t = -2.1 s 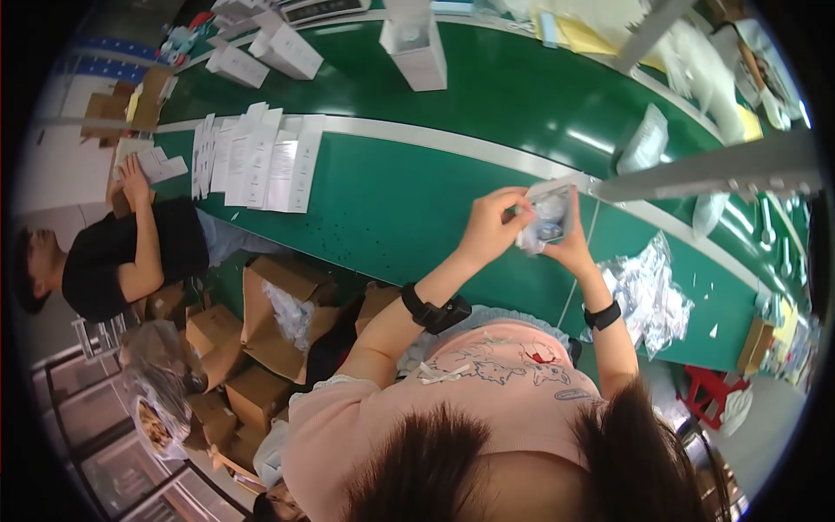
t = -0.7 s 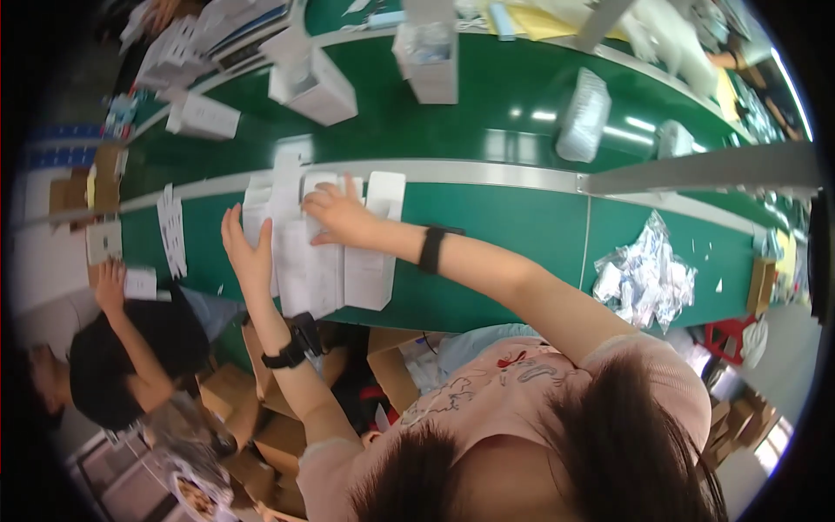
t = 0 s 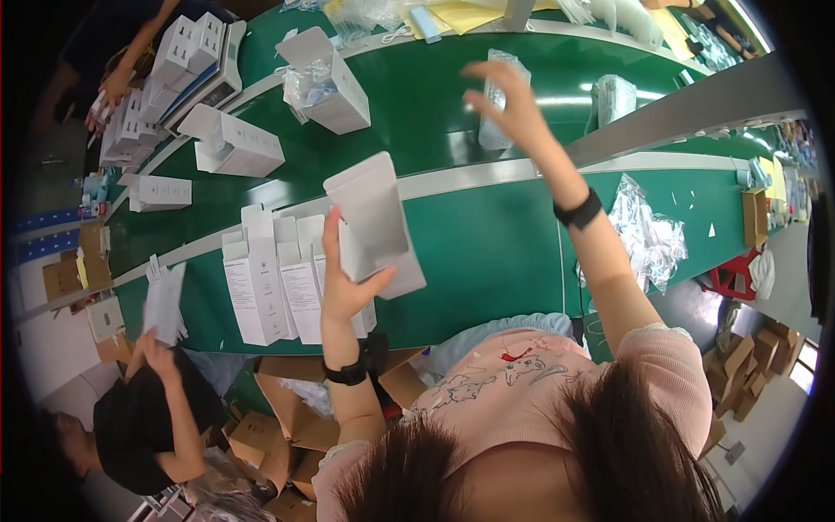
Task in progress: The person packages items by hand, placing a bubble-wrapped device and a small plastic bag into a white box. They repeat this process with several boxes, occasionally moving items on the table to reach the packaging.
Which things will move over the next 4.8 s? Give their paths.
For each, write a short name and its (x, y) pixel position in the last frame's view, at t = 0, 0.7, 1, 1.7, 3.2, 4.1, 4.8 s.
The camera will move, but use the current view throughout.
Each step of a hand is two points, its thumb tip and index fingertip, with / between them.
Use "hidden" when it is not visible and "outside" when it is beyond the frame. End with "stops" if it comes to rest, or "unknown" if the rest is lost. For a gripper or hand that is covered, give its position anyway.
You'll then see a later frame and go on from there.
white box: (378, 228) (457, 234) (436, 246) (461, 228) (474, 213) (446, 223) (312, 93)
white box: hidden (368, 281) (368, 281) (368, 281) (368, 281) (366, 261) (429, 272)
bubble-wrapped device: (502, 100) (482, 124) (436, 196) (461, 231) (476, 202) (452, 220) (391, 65)
bubble-wrapped device: (613, 102) (613, 102) (613, 102) (613, 102) (613, 102) (613, 102) (481, 121)
small plastic bag: hidden hidden hidden (658, 223) (479, 221) hidden hidden
left hand: (398, 277)/(349, 206) (468, 219)/(414, 204) (461, 228)/(412, 226) (478, 255)/(439, 238) (463, 224)/(455, 223) (380, 273)/(349, 244) (434, 266)/(404, 237)
right hand: (470, 94)/(470, 74) (503, 114)/(527, 80) (456, 226)/(453, 193) (654, 210)/(657, 201) (493, 245)/(485, 243) (478, 252)/(465, 171) (466, 92)/(486, 52)

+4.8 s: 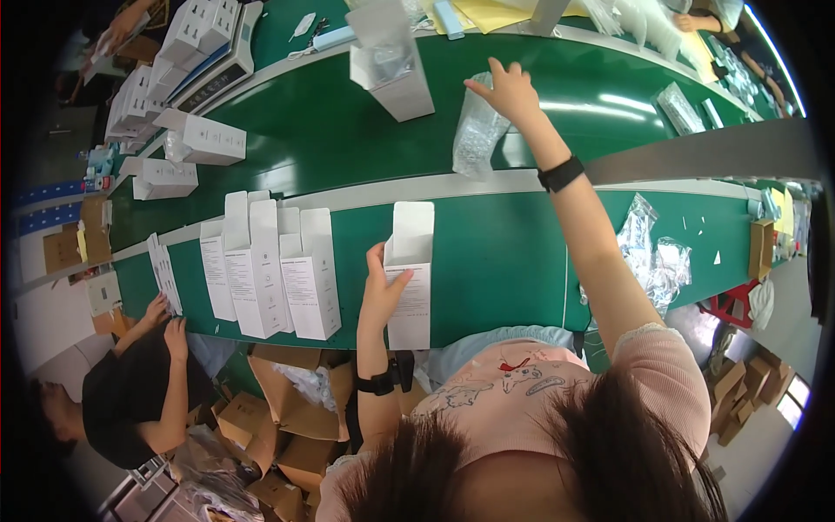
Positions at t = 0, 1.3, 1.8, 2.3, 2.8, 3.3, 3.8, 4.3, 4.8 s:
white box: (410, 281) (426, 258) (475, 248) (484, 252) (480, 253) (468, 253) (443, 180) (397, 108) (397, 108)
white box: (311, 281) (311, 281) (311, 281) (311, 281) (311, 281) (311, 281) (312, 281) (425, 281) (452, 253)
bubble-wrapped device: (479, 127) (491, 308) (507, 281) (501, 290) (484, 294) (469, 291) (451, 203) (422, 104) (422, 104)
bubble-wrapped device: (678, 108) (678, 108) (678, 108) (678, 108) (678, 108) (678, 108) (678, 108) (678, 108) (567, 101)
small plastic bag: hidden (686, 298) (671, 256) (574, 338) (517, 392) (471, 313) hidden hidden hidden
small plastic bag: hidden hidden hidden (554, 238) (529, 264) (538, 239) stops
left hand: (415, 274)/(388, 241) (475, 281)/(410, 283) (488, 280)/(443, 252) (465, 257)/(453, 254) (458, 248)/(444, 249) (449, 244)/(438, 245) (320, 284)/(297, 260) (418, 272)/(391, 235) (457, 270)/(419, 222)
right hand: (465, 95)/(490, 53) (581, 237)/(582, 218) (674, 247)/(682, 243) (596, 257)/(595, 259) (535, 280)/(523, 285) (492, 291)/(472, 277) (442, 223)/(469, 116) (559, 236)/(542, 207) (565, 95)/(561, 60)

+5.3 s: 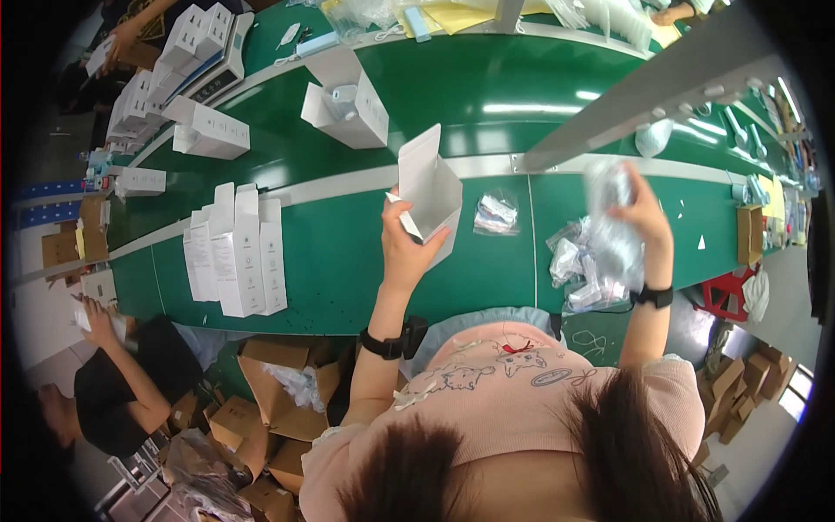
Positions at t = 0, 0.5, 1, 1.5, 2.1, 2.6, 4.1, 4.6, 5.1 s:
white box: (428, 196) (415, 232) (417, 232) (423, 235) (415, 237) (430, 232) (397, 95) stops
white box: (271, 257) (271, 257) (271, 257) (271, 257) (271, 257) (271, 257) (459, 192) (470, 192) (469, 179)
bubble-wrapped device: (613, 222) (445, 186) (369, 215) (427, 252) (412, 248) (430, 237) (378, 96) (378, 96) hidden
bubble-wrapped device: (654, 134) (654, 134) (654, 134) (654, 134) (654, 134) (654, 134) (617, 177) (563, 163) (509, 184)
small plastic bag: (496, 214) (496, 214) (496, 214) (510, 191) (428, 228) (447, 235) hidden hidden hidden
left hand: (449, 230)/(411, 199) (451, 231)/(403, 224) (436, 234)/(375, 231) (450, 250)/(419, 229) (410, 235)/(400, 235) (269, 246)/(219, 233) (475, 231)/(446, 193) (505, 217)/(468, 199) (503, 219)/(461, 201)
right hand: (610, 210)/(612, 162) (429, 175)/(480, 142) (486, 191)/(498, 149) (504, 196)/(517, 171) (448, 248)/(447, 236) (448, 257)/(450, 190) (631, 145)/(635, 128) (520, 155)/(557, 144) (650, 224)/(661, 207)

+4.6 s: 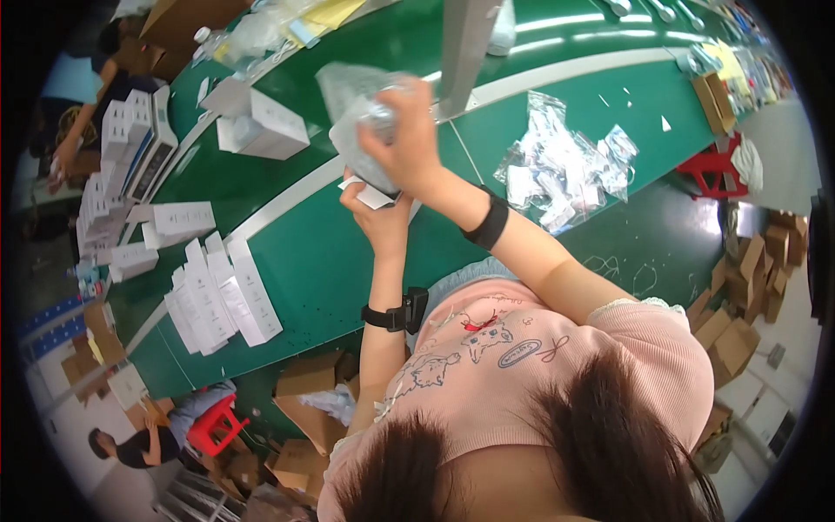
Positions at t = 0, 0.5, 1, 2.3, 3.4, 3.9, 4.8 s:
white box: (368, 172) (347, 169) (366, 174) (410, 152) (375, 142) (220, 159) (220, 159)
white box: (250, 294) (250, 294) (250, 294) (250, 294) (263, 287) (366, 226) (411, 210)
bubble-wrapped device: (363, 111) (392, 142) (392, 156) (389, 157) (357, 135) (299, 96) hidden
bubble-wrapped device: (501, 29) (501, 29) (501, 29) (501, 29) (501, 29) (501, 29) (360, 116)
small plastic bag: (616, 146) (616, 146) (593, 105) (401, 166) (374, 145) (307, 106) hidden
left hand: (412, 181)/(363, 181) (406, 184)/(350, 186) (394, 185)/(368, 174) (392, 163)/(386, 167) (283, 292)/(243, 277) (365, 227)/(316, 217) (409, 203)/(356, 183)
right hand: (373, 119)/(401, 89) (588, 124)/(592, 102) (601, 119)/(606, 102) (423, 167)/(408, 161) (377, 165)/(356, 103) (322, 79)/(320, 53) (369, 74)/(374, 55)

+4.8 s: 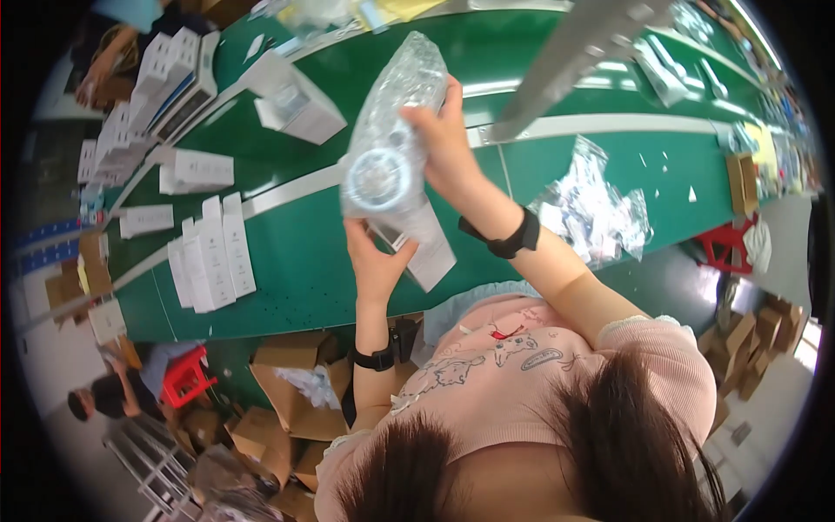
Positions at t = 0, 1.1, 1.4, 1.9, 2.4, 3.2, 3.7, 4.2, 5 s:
white box: (417, 248) (448, 197) (451, 192) (435, 206) (404, 223) (361, 136) (295, 83) (275, 97) (275, 97)
white box: (240, 248) (240, 248) (240, 248) (240, 248) (240, 248) (266, 245) (270, 240) (268, 240) (384, 241)
white box: hidden hidden hidden hidden hidden (237, 273) (239, 266) (237, 265) (352, 259)
bunch of empty white boxes: (201, 261) (201, 261) (201, 261) (201, 261) (201, 261) (202, 274) (201, 272) (199, 269) (298, 268)
bubble-wrapped device: (391, 130) (436, 196) (443, 190) (445, 184) (473, 170) (447, 110) (352, 42) (324, 51) hidden
small plastic bag: hidden (615, 193) (546, 173) (445, 210) (469, 182) (392, 89) (358, 54) (331, 54) hidden
left hand: (419, 236)/(370, 203) (448, 219)/(414, 200) (433, 204)/(423, 199) (426, 194)/(421, 192) (243, 267)/(229, 261) (207, 284)/(189, 282) (208, 276)/(184, 275) (206, 279)/(181, 276) (310, 291)/(263, 289)
right hand: (407, 101)/(419, 75) (609, 189)/(612, 181) (557, 169)/(564, 145) (466, 218)/(453, 210) (468, 193)/(469, 144) (451, 98)/(445, 98) (369, 38)/(368, 39) (425, 73)/(420, 66) (500, 232)/(492, 210)

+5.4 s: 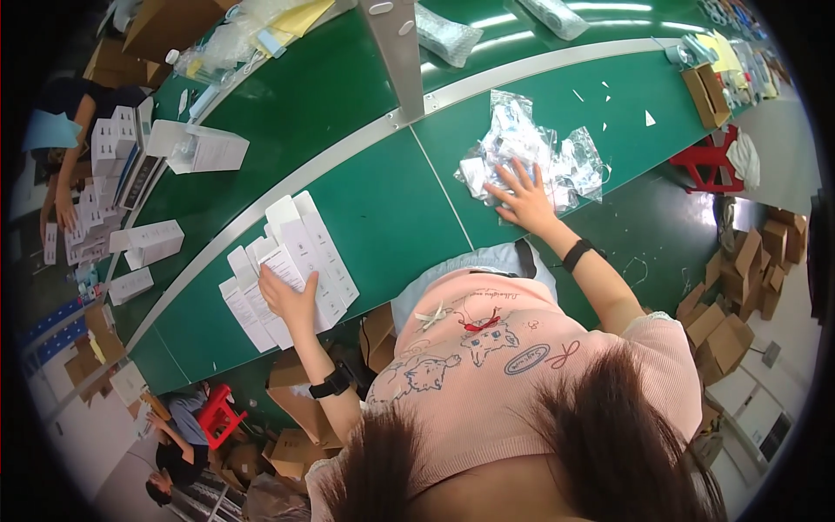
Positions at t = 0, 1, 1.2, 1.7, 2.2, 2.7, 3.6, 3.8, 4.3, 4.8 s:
white box: (326, 251) (401, 231) (395, 192) (423, 174) (392, 162) (406, 159) (414, 155) (411, 152) (413, 148) (295, 81)
white box: (300, 277) (320, 263) (320, 263) (320, 263) (320, 263) (320, 263) (320, 263) (320, 263) (319, 256) (365, 232)
bubble-wrapped device: (446, 35) (384, 47) (469, 68) (455, 91) (419, 161) (417, 175) (421, 180) (416, 171) (401, 156) (277, 83)
small plastic bag: hidden hidden hidden hidden hidden (514, 103) (436, 169) (425, 173) (424, 166) (292, 88)
left hand: (313, 275)/(264, 264) (403, 222)/(367, 189) (401, 205)/(358, 165) (453, 176)/(404, 156) (434, 186)/(379, 187) (428, 189)/(402, 174) (410, 178)/(398, 179) (410, 177)/(398, 178) (341, 245)/(299, 234) (380, 232)/(338, 216)
right hand: (500, 211)/(487, 185) (400, 54)/(387, 25) (462, 30)/(463, 12) (474, 88)/(495, 63) (493, 120)/(497, 86) (512, 120)/(514, 99) (452, 178)/(450, 154) (437, 199)/(429, 187) (424, 188)/(425, 132) (307, 108)/(316, 60)

